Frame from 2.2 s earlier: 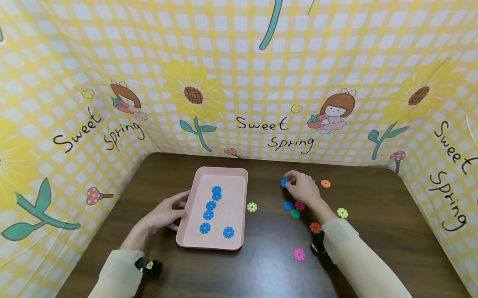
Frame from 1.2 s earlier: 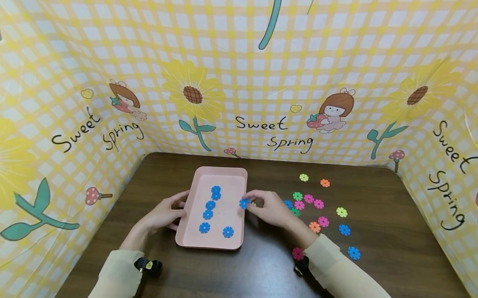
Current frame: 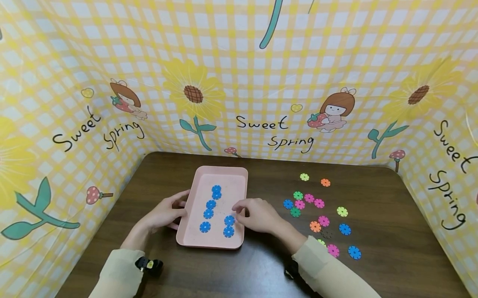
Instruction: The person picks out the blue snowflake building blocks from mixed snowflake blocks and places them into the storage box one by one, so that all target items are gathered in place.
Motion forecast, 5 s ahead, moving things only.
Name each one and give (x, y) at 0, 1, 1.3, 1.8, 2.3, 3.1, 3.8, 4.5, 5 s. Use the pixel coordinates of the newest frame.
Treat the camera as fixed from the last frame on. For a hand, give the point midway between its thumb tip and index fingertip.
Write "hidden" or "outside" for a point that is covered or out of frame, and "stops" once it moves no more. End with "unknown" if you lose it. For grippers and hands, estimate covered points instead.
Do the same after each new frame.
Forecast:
blue snowflake block: (288, 204) (289, 203) (287, 203) (288, 203) (288, 202) (275, 201) (247, 201) (233, 206) (231, 209)
right hand: (226, 213) (271, 200) (277, 201) (279, 202) (279, 203) (266, 201) (238, 200) (223, 206) (226, 204)

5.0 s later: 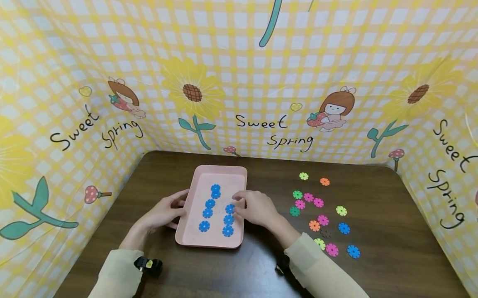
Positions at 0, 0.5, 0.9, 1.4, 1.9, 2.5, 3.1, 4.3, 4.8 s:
blue snowflake block: (344, 228) (344, 228) (343, 227) (343, 226) (345, 226) (345, 227) (340, 219) (245, 193) (235, 195)
right hand: (226, 203) (251, 202) (295, 204) (328, 218) (332, 224) (333, 227) (327, 218) (236, 192) (225, 194)

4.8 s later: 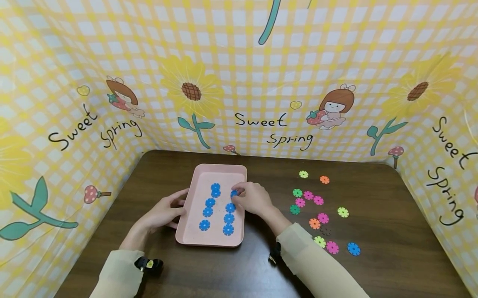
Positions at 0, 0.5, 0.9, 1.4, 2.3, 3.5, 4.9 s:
blue snowflake block: (354, 248) (354, 248) (354, 248) (354, 248) (354, 248) (357, 244) (294, 205)
right hand: (225, 193) (226, 191) (236, 192) (272, 202) (338, 240) (341, 244) (282, 205)

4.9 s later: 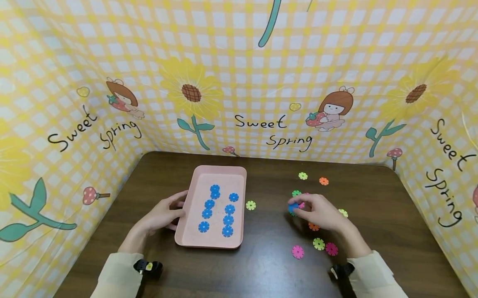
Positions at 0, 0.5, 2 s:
blue snowflake block: (294, 207) (256, 189) (234, 189)
right hand: (281, 207) (246, 188) (229, 182)

